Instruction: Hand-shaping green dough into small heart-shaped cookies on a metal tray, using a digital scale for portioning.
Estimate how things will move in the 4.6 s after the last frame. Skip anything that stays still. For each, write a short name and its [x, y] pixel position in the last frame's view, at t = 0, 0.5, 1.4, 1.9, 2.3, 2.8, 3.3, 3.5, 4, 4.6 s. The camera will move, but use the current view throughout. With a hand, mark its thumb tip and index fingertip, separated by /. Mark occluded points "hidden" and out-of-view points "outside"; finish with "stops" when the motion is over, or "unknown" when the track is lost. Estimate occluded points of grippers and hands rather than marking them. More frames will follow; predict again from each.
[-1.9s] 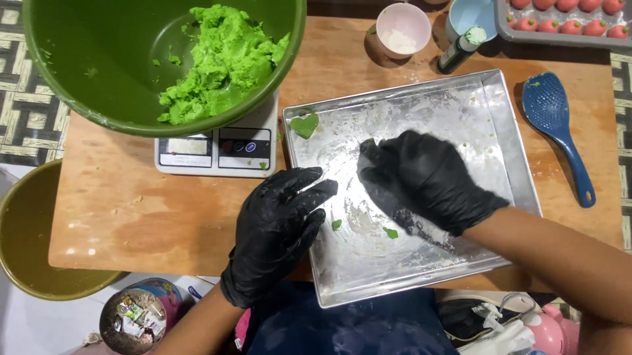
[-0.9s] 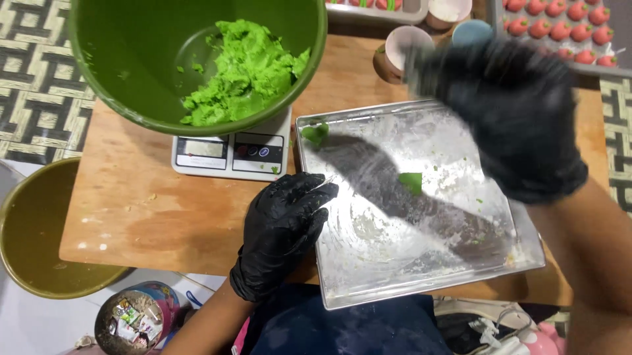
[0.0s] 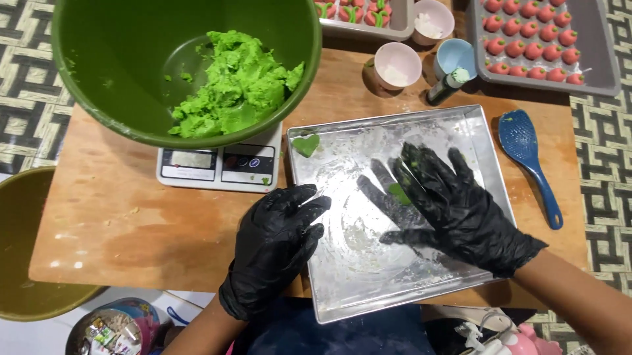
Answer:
right hand: [387, 237]/[386, 170] [389, 234]/[400, 163] [387, 244]/[383, 176] [387, 242]/[388, 172] [389, 239]/[386, 174] [392, 236]/[404, 162] [393, 235]/[410, 159] [393, 236]/[407, 160] [390, 240]/[387, 180] [407, 208]/[404, 167]

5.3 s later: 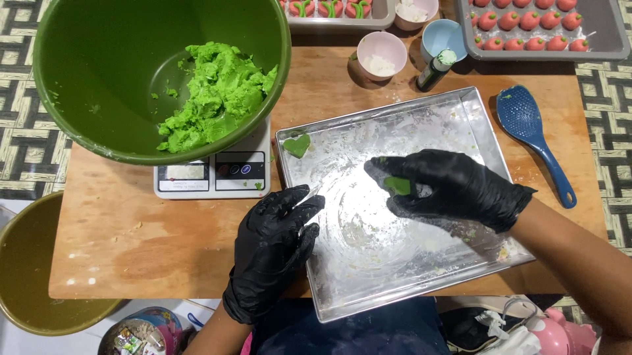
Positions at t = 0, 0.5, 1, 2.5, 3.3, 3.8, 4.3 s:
green heart-shaped dough piece: [397, 185] [371, 208] [373, 211] [387, 190] [385, 191] [386, 190] hidden
right hand: [394, 202]/[379, 164] [412, 183]/[399, 144] [369, 218]/[350, 184] [383, 236]/[385, 164] [380, 242]/[368, 180] [380, 241]/[376, 172] [376, 241]/[374, 167]

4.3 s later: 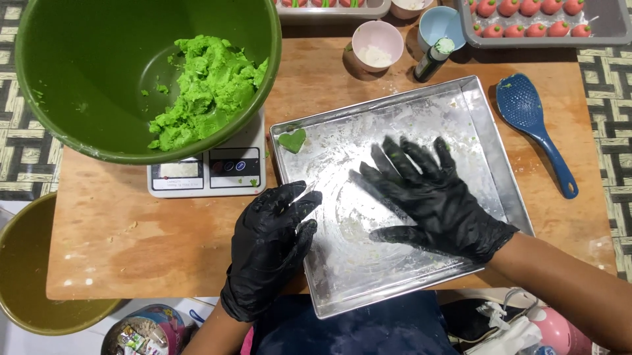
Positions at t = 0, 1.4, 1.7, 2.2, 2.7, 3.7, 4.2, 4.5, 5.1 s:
green heart-shaped dough piece: hidden [382, 185] [384, 183] [384, 184] [373, 220] [364, 196] [353, 206] [351, 206] [354, 210]
left hand: [309, 220]/[318, 197] [308, 219]/[318, 196] [308, 220]/[317, 196] [310, 222]/[319, 196] [312, 225]/[322, 195] [363, 229]/[348, 177] [367, 212]/[355, 177] [360, 214]/[351, 180] [366, 223]/[364, 185]
right hand: [373, 236]/[369, 161] [385, 234]/[380, 164] [391, 211]/[397, 144] [383, 196]/[368, 156] [376, 209]/[363, 155] [383, 189]/[344, 152] [367, 188]/[333, 150] [362, 189]/[332, 155] [359, 189]/[333, 152]

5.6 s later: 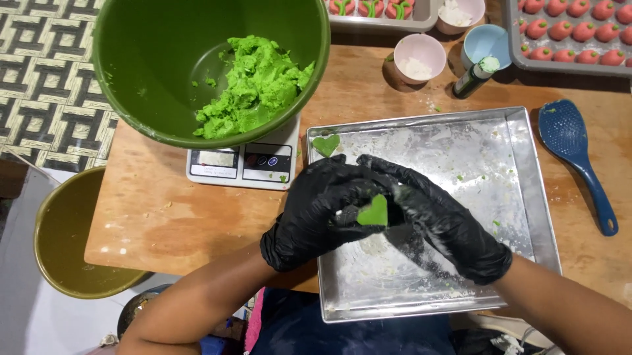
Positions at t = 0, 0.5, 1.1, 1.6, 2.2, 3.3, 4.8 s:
left hand: [382, 226]/[378, 190] [389, 227]/[389, 181] [390, 236]/[395, 187] [394, 245]/[396, 191] [387, 230]/[382, 185] [386, 228]/[382, 185] [388, 232]/[388, 187]
right hand: [393, 190]/[369, 165] [392, 208]/[374, 200] [381, 210]/[366, 204] [378, 211]/[360, 204] [385, 205]/[364, 202] [389, 198]/[370, 196] [415, 201]/[396, 201]

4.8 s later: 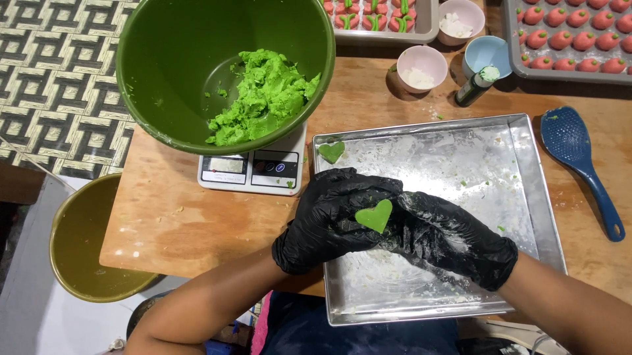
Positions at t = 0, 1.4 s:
left hand: [393, 234]/[392, 191] [394, 236]/[400, 201]
right hand: [419, 206]/[401, 206] [403, 207]/[361, 196]

